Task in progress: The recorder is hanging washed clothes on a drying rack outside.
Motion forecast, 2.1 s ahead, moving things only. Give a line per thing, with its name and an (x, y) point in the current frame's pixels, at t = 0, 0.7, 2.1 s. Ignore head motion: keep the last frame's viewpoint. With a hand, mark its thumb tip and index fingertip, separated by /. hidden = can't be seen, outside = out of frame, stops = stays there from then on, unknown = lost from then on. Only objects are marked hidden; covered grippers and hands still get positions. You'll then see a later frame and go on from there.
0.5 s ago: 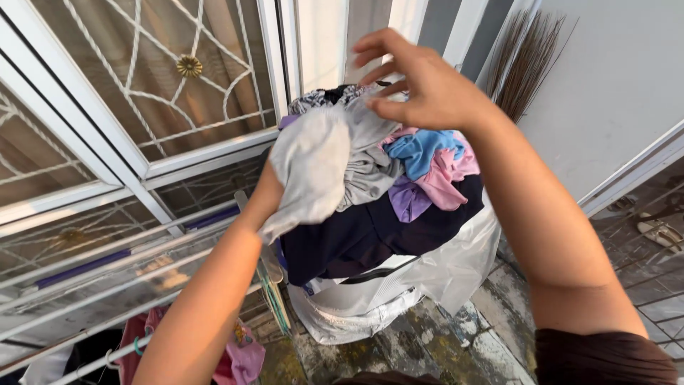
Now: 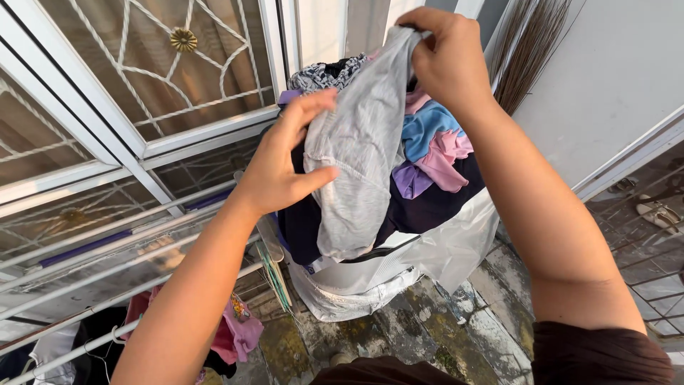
light grey garment: (356, 155) (347, 188) (134, 235)
left hand: (330, 175)/(338, 117) (357, 177)/(360, 158) outside
right hand: (418, 53)/(397, 31) (394, 108)/(387, 80) (405, 111)/(401, 73)

